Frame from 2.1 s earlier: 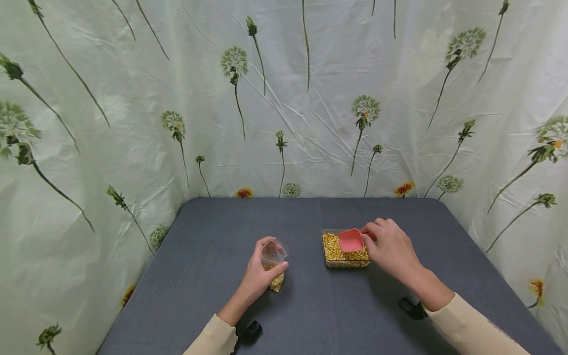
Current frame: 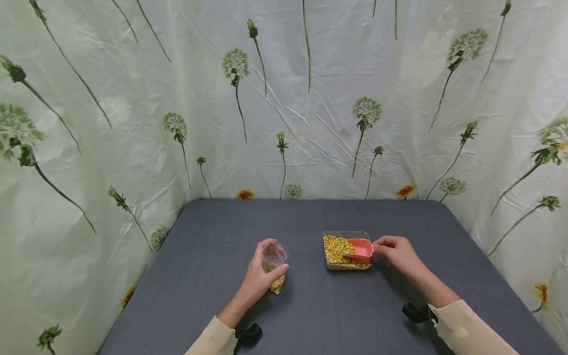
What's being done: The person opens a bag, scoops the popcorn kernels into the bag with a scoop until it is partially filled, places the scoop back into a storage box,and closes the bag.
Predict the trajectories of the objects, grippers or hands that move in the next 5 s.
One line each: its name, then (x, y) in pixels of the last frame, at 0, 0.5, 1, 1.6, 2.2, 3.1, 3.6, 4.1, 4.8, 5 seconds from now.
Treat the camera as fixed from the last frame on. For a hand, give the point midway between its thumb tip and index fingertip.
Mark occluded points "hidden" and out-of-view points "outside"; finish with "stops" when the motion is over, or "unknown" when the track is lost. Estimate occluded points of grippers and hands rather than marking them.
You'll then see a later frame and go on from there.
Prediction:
pink plastic scoop: (362, 248) (362, 245) (359, 240) (349, 236) (335, 230) (316, 229) (303, 236) (295, 241) (289, 249) (289, 249)
right hand: (371, 248) (375, 245) (371, 240) (361, 235) (348, 229) (328, 228) (316, 232) (306, 237) (300, 243) (298, 244)

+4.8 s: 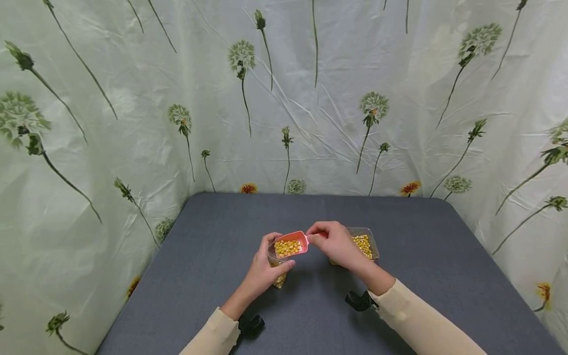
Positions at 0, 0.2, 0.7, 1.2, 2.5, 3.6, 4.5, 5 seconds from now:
pink plastic scoop: (294, 245) (293, 245) (293, 244) (292, 244) (325, 230) (366, 233) (360, 241) (359, 239)
right hand: (304, 239) (303, 240) (303, 239) (300, 241) (339, 228) (377, 230) (368, 240) (370, 237)

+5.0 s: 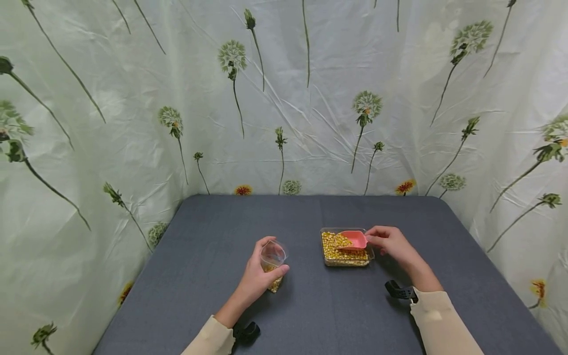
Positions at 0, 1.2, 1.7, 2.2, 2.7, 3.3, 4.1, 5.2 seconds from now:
pink plastic scoop: (354, 240) (351, 230) (336, 233) (320, 241) (308, 249) (298, 256) stops
left hand: (278, 254) (282, 257) (283, 258) (286, 259) (288, 261) (289, 262) (288, 261) (284, 258)
right hand: (365, 237) (363, 228) (349, 231) (332, 238) (321, 245) (310, 253) stops

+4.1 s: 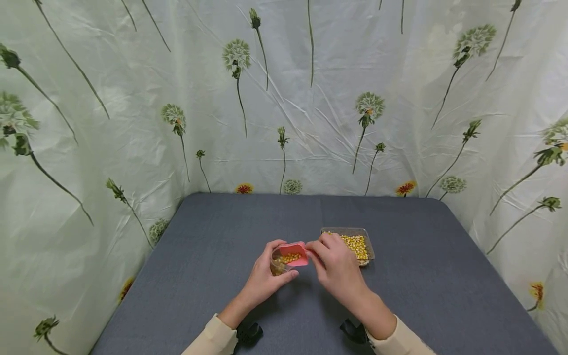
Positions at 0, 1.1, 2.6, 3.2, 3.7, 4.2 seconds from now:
pink plastic scoop: (295, 254) (297, 253) (344, 236) (363, 238) (359, 241) (354, 244)
right hand: (304, 254) (307, 252) (355, 234) (370, 234) (366, 239) (363, 241)

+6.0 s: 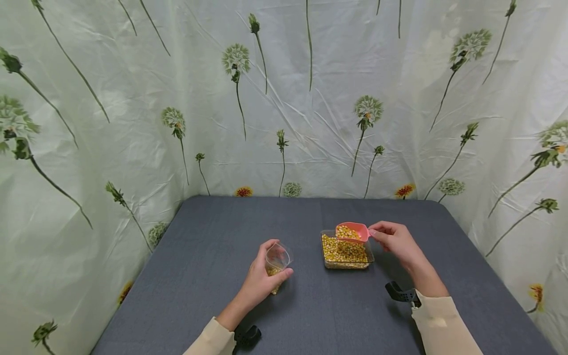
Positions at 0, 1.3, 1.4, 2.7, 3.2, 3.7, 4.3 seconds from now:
pink plastic scoop: (354, 233) (330, 239) (326, 240) (302, 256) (299, 257) stops
right hand: (368, 233) (343, 237) (339, 239) (315, 254) (311, 255) (309, 254) (305, 257)

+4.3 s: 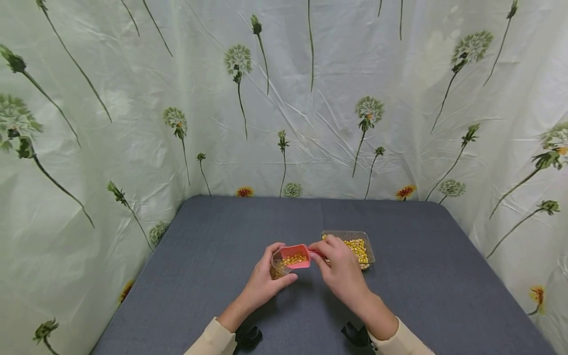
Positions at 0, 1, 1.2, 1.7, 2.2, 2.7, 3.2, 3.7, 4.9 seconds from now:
pink plastic scoop: (296, 256) (300, 253) (306, 248) (329, 239) (335, 242) (338, 247) (341, 252) (356, 248) (364, 250)
right hand: (306, 257) (311, 252) (317, 248) (340, 238) (346, 240) (350, 244) (354, 250) (367, 245) (372, 247)

